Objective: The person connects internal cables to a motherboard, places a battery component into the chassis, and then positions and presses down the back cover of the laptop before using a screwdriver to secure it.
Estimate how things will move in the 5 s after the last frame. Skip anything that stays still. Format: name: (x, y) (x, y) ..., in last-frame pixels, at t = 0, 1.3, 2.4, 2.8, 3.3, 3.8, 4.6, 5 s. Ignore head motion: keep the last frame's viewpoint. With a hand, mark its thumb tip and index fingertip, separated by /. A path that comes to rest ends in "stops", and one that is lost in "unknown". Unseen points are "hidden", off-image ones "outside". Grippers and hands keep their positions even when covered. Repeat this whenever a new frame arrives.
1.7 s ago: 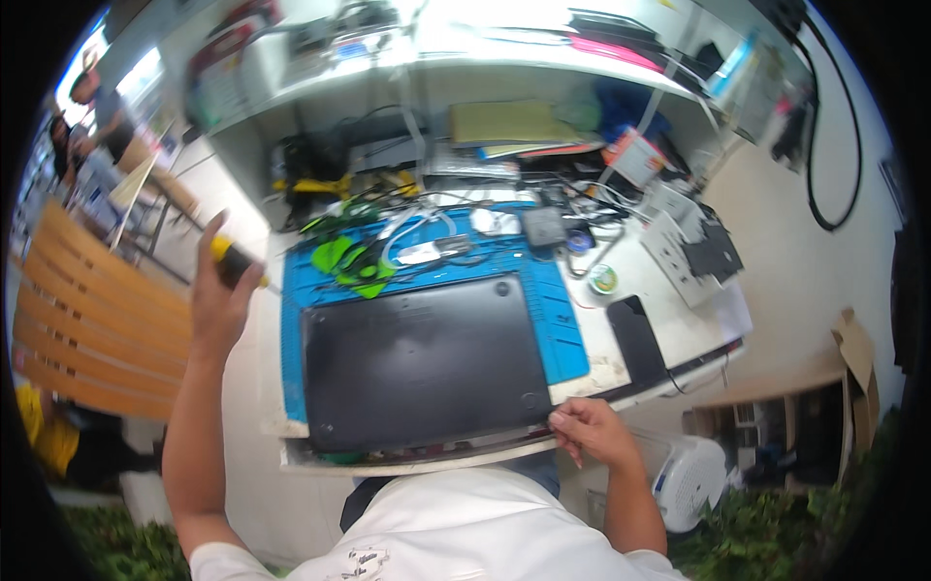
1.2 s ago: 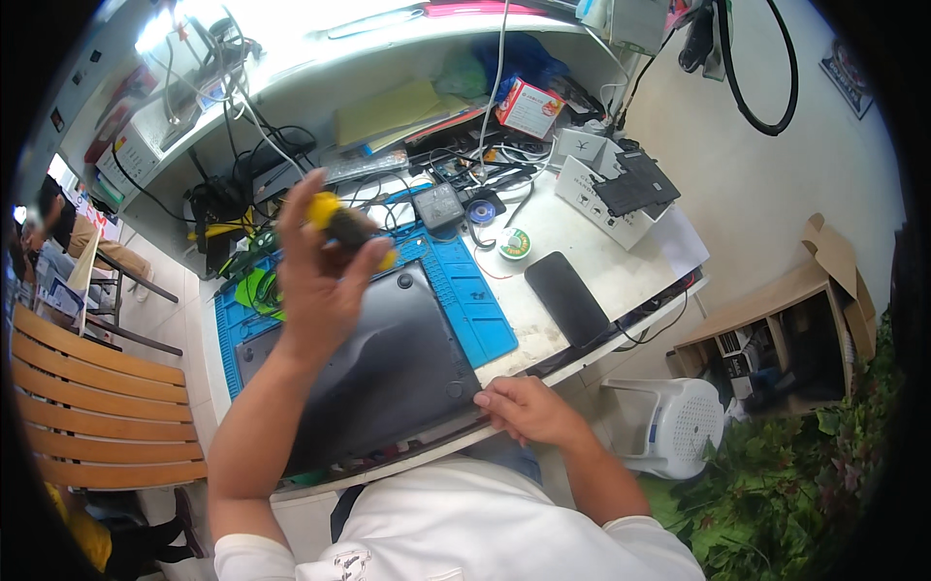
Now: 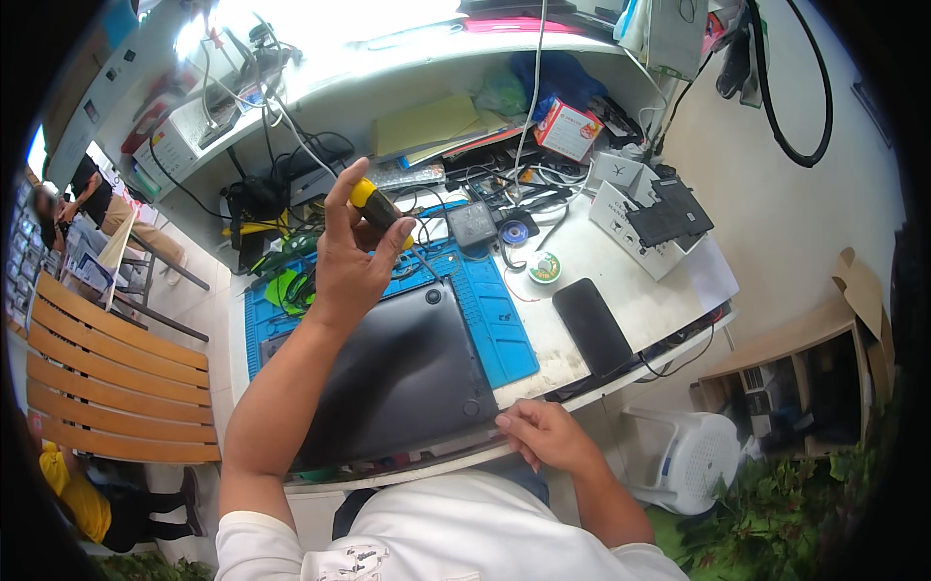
yellow and black screwdriver: (391, 224) (428, 216) (432, 234) (425, 230) (430, 230) (409, 241) (424, 226) (431, 239)
left hand: (410, 224)/(364, 163) (437, 227)/(439, 184) (419, 221)/(456, 200) (440, 220)/(425, 197) (437, 218)/(433, 200) (428, 215)/(415, 193) (431, 212)/(423, 201) (435, 223)/(443, 201)
right hand: (499, 417)/(505, 436) (501, 419)/(505, 437) (443, 259)/(437, 249) (425, 260)/(434, 247) (424, 273)/(437, 262) (502, 280)/(494, 276) (488, 310)/(457, 290) (480, 307)/(458, 294)

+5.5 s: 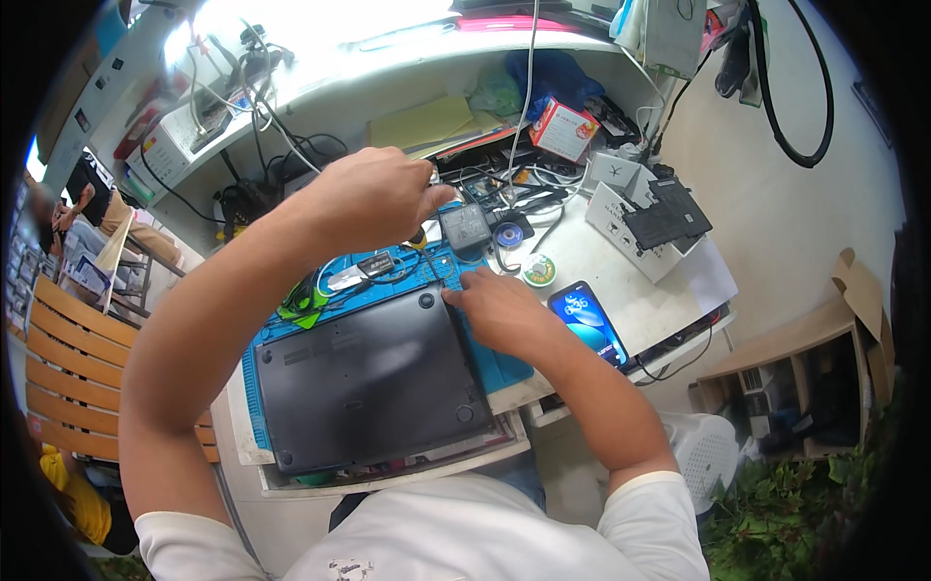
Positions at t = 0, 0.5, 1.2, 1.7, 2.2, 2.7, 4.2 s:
yellow and black screwdriver: (417, 237) (420, 236) (419, 235) (425, 232) (418, 235) (417, 237) (357, 209)
left hand: (430, 218)/(427, 202) (429, 215)/(431, 198) (430, 215)/(433, 195) (438, 219)/(437, 192) (441, 205)/(416, 193) (426, 214)/(414, 198) (378, 211)/(343, 145)
right hand: (469, 307)/(455, 298) (473, 309)/(456, 298) (474, 307)/(456, 298) (479, 311)/(453, 297) (476, 330)/(464, 312) (467, 336)/(453, 312) (509, 302)/(517, 299)

